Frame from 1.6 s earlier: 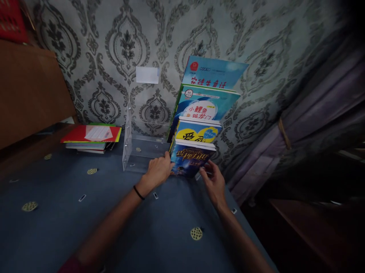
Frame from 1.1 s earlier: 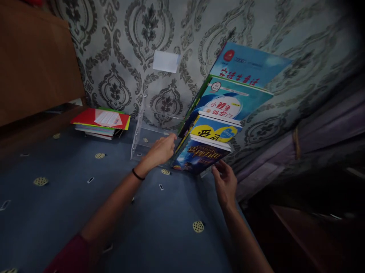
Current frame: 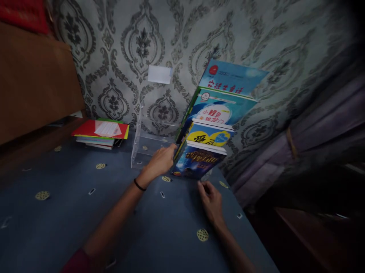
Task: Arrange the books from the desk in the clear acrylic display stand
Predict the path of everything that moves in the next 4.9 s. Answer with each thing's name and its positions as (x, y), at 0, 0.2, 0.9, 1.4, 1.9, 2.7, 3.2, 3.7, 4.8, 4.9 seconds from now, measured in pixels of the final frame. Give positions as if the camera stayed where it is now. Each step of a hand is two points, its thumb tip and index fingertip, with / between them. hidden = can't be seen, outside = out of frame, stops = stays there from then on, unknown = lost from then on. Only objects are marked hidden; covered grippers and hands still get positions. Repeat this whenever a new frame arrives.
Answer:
red children's picture book: (102, 129) (102, 129) (103, 128) (103, 128) (97, 134) (114, 213) (121, 215) (117, 210) stops
left hand: (172, 155)/(178, 151) (168, 160)/(172, 157) (114, 141)/(112, 133) (118, 139)/(117, 133) (107, 144)/(108, 142) (128, 247)/(131, 226) (109, 193)/(113, 184) (93, 187)/(99, 180) (92, 189)/(99, 182) (93, 189)/(99, 183)
right hand: (199, 182)/(200, 191) (187, 188)/(195, 201) (155, 206)/(165, 219) (151, 209)/(162, 219) (151, 209)/(163, 220) (154, 209)/(153, 216) (134, 208)/(133, 192) (133, 208)/(136, 190) (136, 210)/(136, 195) (136, 210)/(137, 195)

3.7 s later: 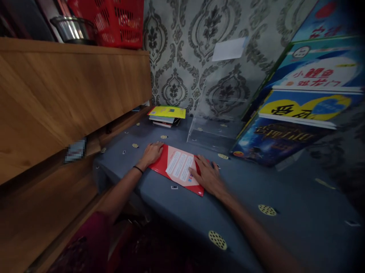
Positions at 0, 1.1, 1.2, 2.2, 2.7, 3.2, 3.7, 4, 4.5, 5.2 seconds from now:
red children's picture book: (179, 167) (180, 169) (181, 168) (173, 158) (177, 163) (186, 159) (180, 156) (176, 156) (174, 154) (174, 161)
left hand: (162, 148)/(165, 146) (162, 149)/(165, 147) (163, 149)/(165, 148) (168, 151)/(170, 150) (168, 151)/(170, 151) (164, 143)/(167, 144) (164, 143)/(169, 146) (163, 144)/(169, 146) (163, 144)/(169, 147) (164, 137)/(168, 142)

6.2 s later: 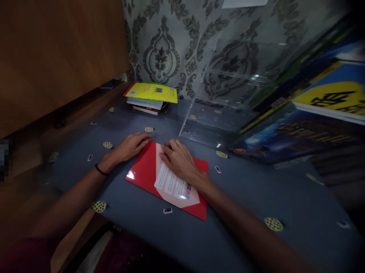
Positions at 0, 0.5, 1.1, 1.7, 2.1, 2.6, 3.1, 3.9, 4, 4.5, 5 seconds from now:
red children's picture book: (168, 177) (169, 174) (172, 175) (174, 174) (180, 176) (185, 180) (182, 177) (182, 176) (183, 175) (182, 173) (189, 175)
left hand: (149, 141)/(153, 139) (155, 147)/(156, 144) (194, 164)/(196, 158) (207, 170)/(210, 166) (217, 191)/(214, 188) (219, 232)/(213, 230) (208, 227)/(212, 223) (209, 224)/(216, 215) (211, 218)/(216, 210) (211, 191)/(217, 181) (212, 191)/(219, 169)
right hand: (161, 153)/(161, 151) (207, 169)/(199, 164) (213, 168)/(202, 164) (220, 167)/(217, 149) (218, 168)/(212, 153) (218, 167)/(212, 153) (217, 168)/(209, 156) (218, 170)/(208, 159) (218, 170)/(209, 159) (228, 167)/(222, 155) (234, 189)/(224, 179)

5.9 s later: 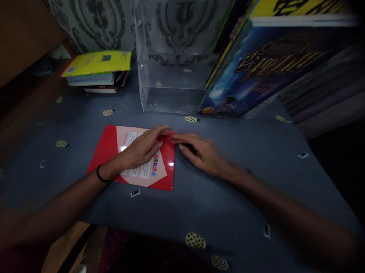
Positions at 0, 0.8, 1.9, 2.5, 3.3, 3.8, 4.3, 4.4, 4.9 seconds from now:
red children's picture book: (136, 155) (137, 159) (137, 158) (138, 147) (146, 175) stops
left hand: (162, 144)/(173, 128) (111, 134)/(114, 121) (124, 186)/(127, 164) (110, 163)/(114, 167) (116, 173)/(111, 180) (106, 143)/(113, 139) (108, 145)/(107, 129) (108, 143)/(107, 129) (114, 141)/(117, 136)
right hand: (180, 147)/(167, 141) (180, 141)/(168, 136) (178, 144)/(166, 138) (184, 138)/(170, 136) (168, 160)/(160, 138) (165, 161)/(155, 158) (110, 155)/(109, 155) (116, 154)/(113, 152) (161, 126)/(153, 126)

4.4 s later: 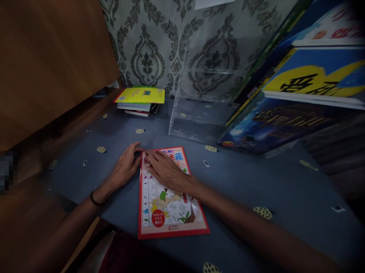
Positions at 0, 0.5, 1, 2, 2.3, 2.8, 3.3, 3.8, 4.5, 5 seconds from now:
left hand: (140, 156)/(142, 144) (146, 155)/(148, 151) (178, 161)/(186, 156) (151, 172)/(151, 159) (151, 163)/(154, 151) (150, 155)/(153, 142) (151, 155)/(153, 145) (164, 159)/(170, 152) (183, 200)/(196, 199) (164, 238)/(189, 250)
right hand: (146, 166)/(143, 164) (186, 151)/(179, 149) (188, 148)/(180, 143) (184, 156)/(175, 152) (187, 154)/(181, 152) (159, 147)/(147, 139) (179, 150)/(166, 146) (200, 156)/(186, 154) (199, 156)/(187, 154) (196, 155)/(187, 153)

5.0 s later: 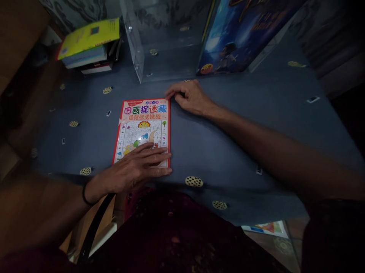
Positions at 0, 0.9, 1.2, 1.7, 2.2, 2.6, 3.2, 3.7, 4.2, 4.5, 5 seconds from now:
red children's picture book: (143, 136) (133, 127) (125, 116) (124, 116) (123, 116) (123, 119) (126, 118) (132, 119) (133, 120) (128, 120) (131, 123)
left hand: (152, 173)/(173, 173) (157, 152)/(169, 145) (156, 130)/(163, 123) (138, 119)/(150, 120) (135, 118)/(145, 116) (135, 119)/(145, 118) (135, 114)/(143, 111) (110, 107)/(113, 102) (100, 104)/(101, 98) (99, 105)/(100, 100) (99, 103)/(100, 102)
right hand: (172, 96)/(162, 98) (169, 112)/(159, 110) (169, 111)/(160, 110) (160, 129)/(149, 129) (129, 167)/(117, 162) (157, 143)/(144, 140) (167, 129)/(154, 128) (169, 129)/(157, 128) (174, 122)/(165, 115) (148, 116)/(142, 105) (134, 108)/(128, 93)

